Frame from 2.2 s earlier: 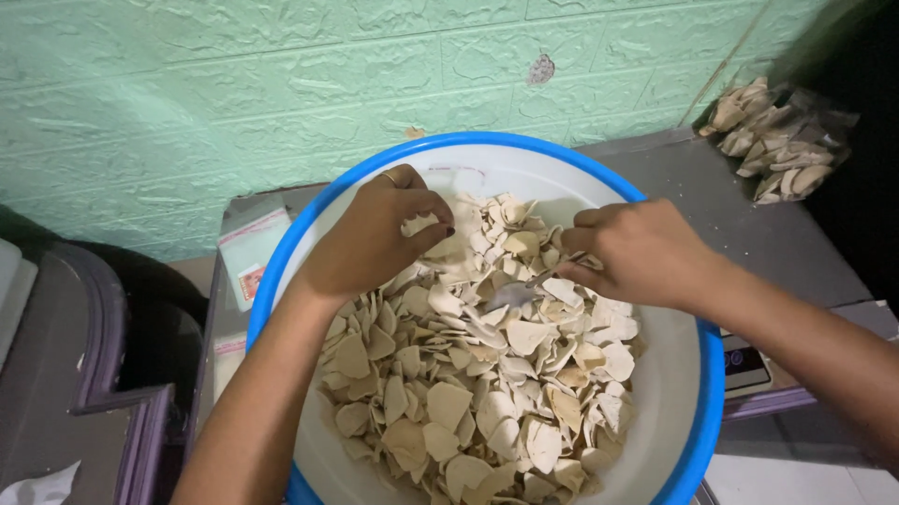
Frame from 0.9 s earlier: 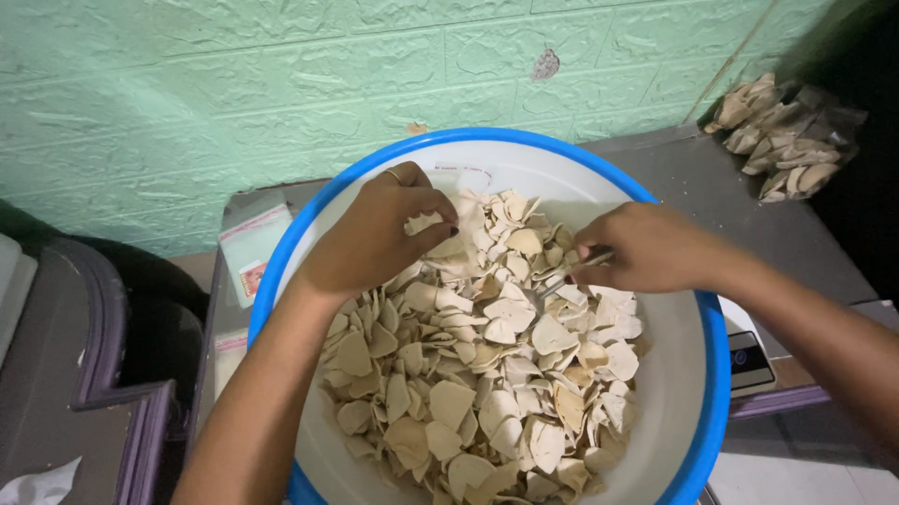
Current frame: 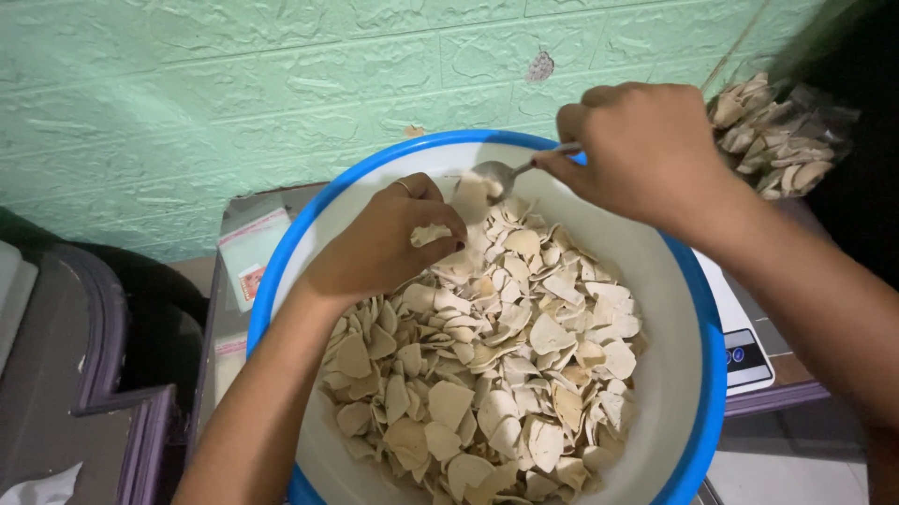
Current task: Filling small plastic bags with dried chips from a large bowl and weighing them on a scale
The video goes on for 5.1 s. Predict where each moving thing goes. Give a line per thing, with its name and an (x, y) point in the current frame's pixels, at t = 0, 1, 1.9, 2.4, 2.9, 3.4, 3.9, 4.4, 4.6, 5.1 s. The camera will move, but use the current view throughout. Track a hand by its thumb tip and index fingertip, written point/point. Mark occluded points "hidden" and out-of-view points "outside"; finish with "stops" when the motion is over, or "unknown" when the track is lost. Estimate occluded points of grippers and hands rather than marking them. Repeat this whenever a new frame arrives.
metal spoon: (518, 170) (571, 240) (492, 290) (495, 303) (494, 304) (540, 195) (524, 190) (527, 187) (533, 139) (454, 173)
small clear plastic bag of chips: (455, 233) (451, 232) (440, 220) (442, 225) (445, 231) (453, 236) (460, 240) (458, 241) (454, 235) (464, 238)
left hand: (459, 245)/(466, 240) (450, 232)/(459, 232) (442, 216)/(447, 214) (444, 220)/(448, 220) (448, 228)/(454, 228) (456, 241)/(467, 237) (462, 248)/(470, 246) (455, 243)/(464, 246) (454, 235)/(461, 234) (467, 228)/(473, 222)
right hand: (538, 159)/(582, 145) (587, 223)/(629, 218) (518, 284)/(530, 276) (521, 291)/(535, 283) (523, 291)/(535, 282) (572, 168)/(604, 178) (535, 167)/(572, 151) (541, 163)/(581, 147) (560, 115)/(604, 114) (496, 239)/(489, 216)

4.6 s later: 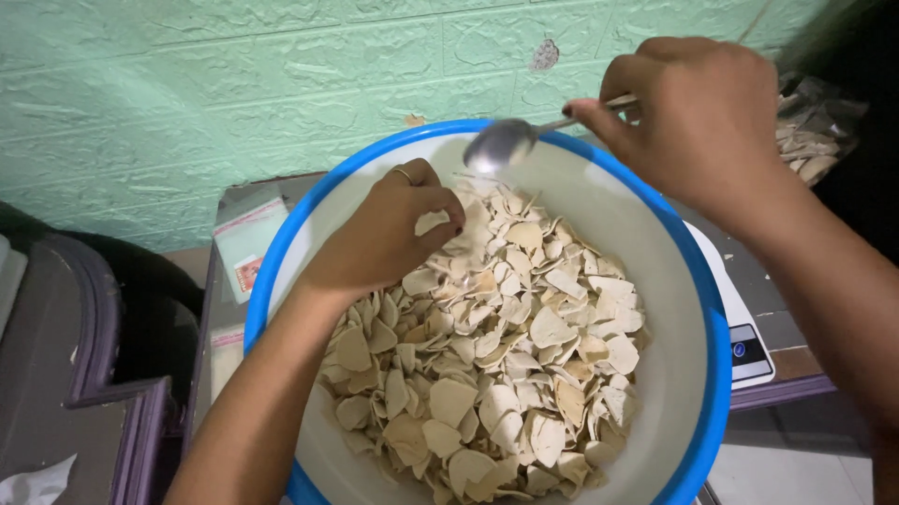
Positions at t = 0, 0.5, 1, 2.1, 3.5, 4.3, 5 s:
metal spoon: (541, 129) (460, 164) (473, 160) (581, 63) (480, 252) (506, 287) (521, 283)
small clear plastic bag of chips: (458, 227) (469, 231) (475, 200) (452, 171) (432, 154) (436, 162) (441, 165)
left hand: (458, 227)/(465, 226) (472, 220)/(478, 214) (498, 254)/(453, 157) (475, 217)/(463, 165) (472, 208)/(433, 138) (472, 224)/(453, 151) (474, 227)/(447, 151)
right hand: (569, 105)/(614, 105) (501, 231)/(494, 208) (493, 181)/(486, 171) (630, 105)/(612, 125) (512, 238)/(528, 235) (535, 270)/(544, 265) (541, 271)/(546, 264)

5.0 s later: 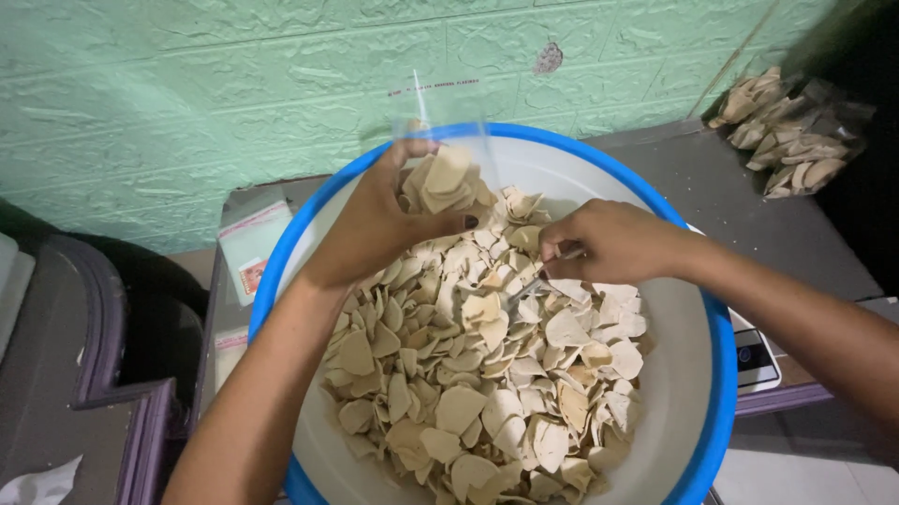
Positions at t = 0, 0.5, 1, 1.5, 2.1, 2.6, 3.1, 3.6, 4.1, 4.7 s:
metal spoon: (523, 286) (530, 283) (571, 154) (500, 174) (548, 167) (561, 77) (543, 103) (662, 131) (869, 168) (683, 192)
small clear plastic bag of chips: (442, 168) (442, 173) (465, 218) (475, 218) (466, 210) (468, 198) (471, 193) (552, 187) (750, 223) (686, 269)
left hand: (476, 230)/(448, 155) (469, 224)/(446, 160) (472, 269)/(464, 186) (484, 268)/(469, 189) (474, 262)/(471, 208) (483, 249)/(475, 198) (492, 239)/(472, 159) (489, 245)/(473, 153) (434, 219)/(438, 158) (425, 222)/(430, 177)
right hand: (543, 274)/(548, 267) (562, 257)/(570, 251) (618, 113)/(650, 127) (517, 155)/(580, 142) (563, 140)/(631, 128) (630, 67)/(662, 73) (498, 213)/(504, 140) (607, 152)/(601, 154) (804, 191)/(792, 194) (690, 227)/(676, 240)

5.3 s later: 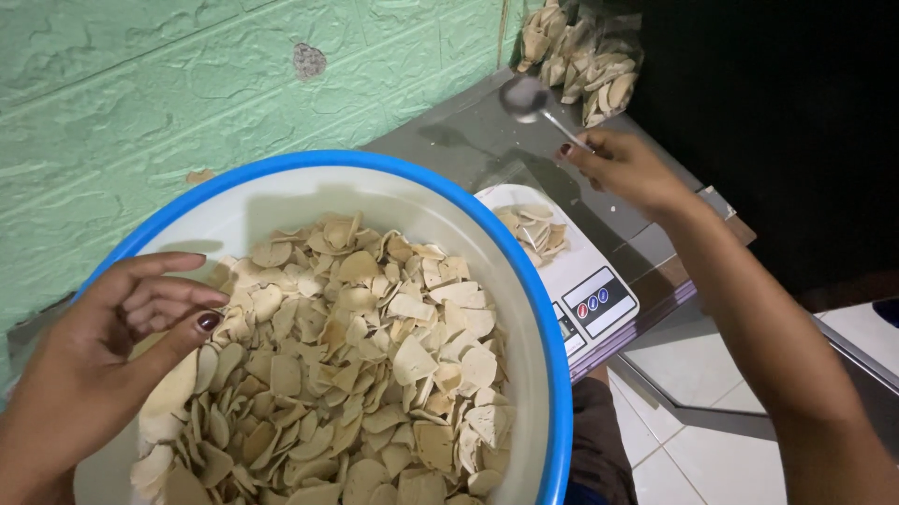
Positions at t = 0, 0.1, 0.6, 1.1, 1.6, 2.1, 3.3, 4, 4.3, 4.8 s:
metal spoon: (552, 119) (561, 110) (606, 68) (557, 121) (518, 146) outside hidden (251, 329) (255, 316) (254, 321)
small clear plastic bag of chips: (531, 231) (531, 231) (531, 231) (531, 231) (534, 229) (533, 83) (109, 282) (122, 274) (113, 270) (113, 267)
left hand: (207, 322)/(202, 266) (207, 322)/(205, 268) (214, 324)/(213, 268) (214, 325)/(217, 271) (213, 327)/(213, 272) (223, 326)/(198, 255) (193, 317)/(142, 267) (189, 316)/(113, 232) (180, 314)/(107, 232) (178, 307)/(99, 228)
right hand: (571, 152)/(559, 163) (583, 149)/(565, 161) (605, 138)/(582, 130) (564, 162)/(556, 164) (524, 174)/(530, 186) (592, 40)/(599, 54) (302, 224)/(323, 204) (264, 305)/(262, 271) (269, 301)/(270, 275) (276, 300)/(300, 290)

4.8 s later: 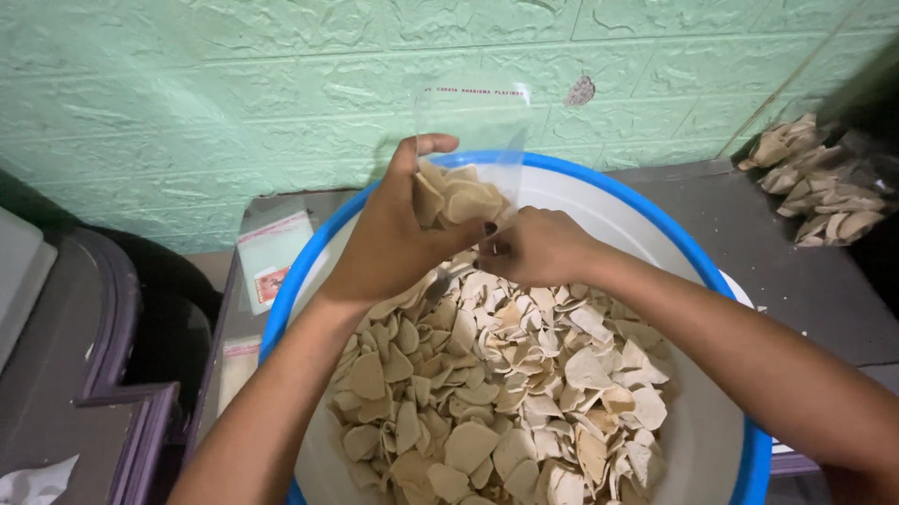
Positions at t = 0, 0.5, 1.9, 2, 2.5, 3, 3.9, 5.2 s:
metal spoon: (455, 271) (470, 267) (515, 170) (520, 155) (578, 58) (555, 75) (546, 85) (670, 31)
small clear plastic bag of chips: (465, 180) (456, 177) (464, 220) (464, 221) (487, 185) (478, 173) (480, 176) (567, 138)
left hand: (483, 228)/(457, 150) (477, 220)/(447, 148) (447, 274)/(452, 201) (448, 273)/(453, 201) (501, 252)/(491, 161) (516, 246)/(483, 146) (508, 227)/(477, 145) (504, 228)/(477, 146)
right hand: (482, 262)/(499, 264) (492, 254)/(522, 253) (547, 130)/(579, 143) (547, 116)/(582, 130) (623, 58)/(615, 105) (603, 77)/(603, 129) (528, 158)/(513, 142) (638, 73)/(610, 83)

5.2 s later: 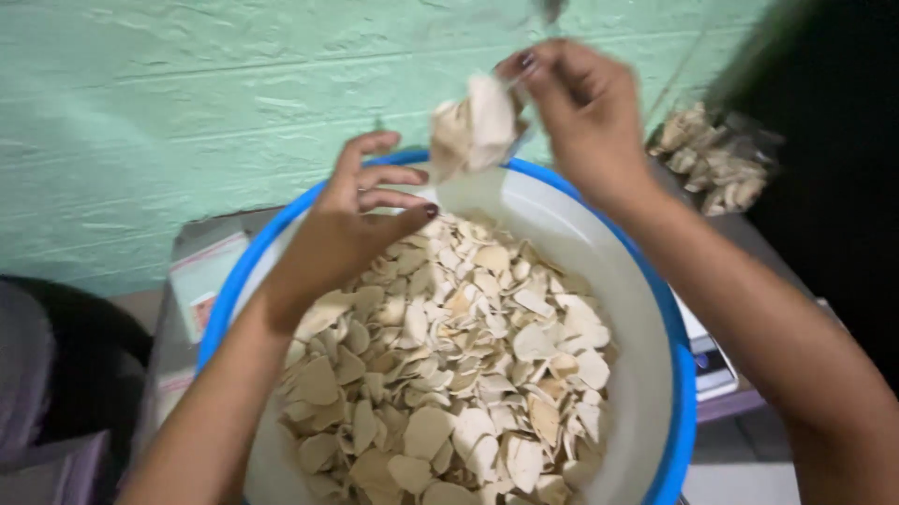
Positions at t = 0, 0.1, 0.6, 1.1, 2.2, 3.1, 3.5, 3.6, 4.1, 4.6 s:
metal spoon: (552, 25) (609, 57) (791, 158) (673, 214) (661, 218) (690, 203) (795, 179) (805, 178) (799, 168) (807, 177)
small clear plastic bag of chips: (476, 123) (552, 105) (717, 227) (660, 274) (658, 273) (652, 257) (722, 208) (729, 204) (732, 205) (748, 208)
left hand: (433, 214)/(401, 142) (429, 212)/(400, 146) (409, 213)/(396, 148) (412, 227)/(405, 165) (408, 227)/(404, 167) (411, 230)/(404, 171) (405, 233)/(400, 179) (406, 234)/(400, 183) (399, 243)/(402, 195) (404, 252)/(409, 200)
right hand: (532, 64)/(510, 75) (624, 39)/(597, 55) (756, 197)/(744, 211) (669, 244)/(660, 264) (659, 238)/(658, 261) (676, 244)/(670, 250) (771, 208)/(763, 209) (783, 208)/(774, 210) (776, 203)/(794, 206) (781, 216)/(792, 212)

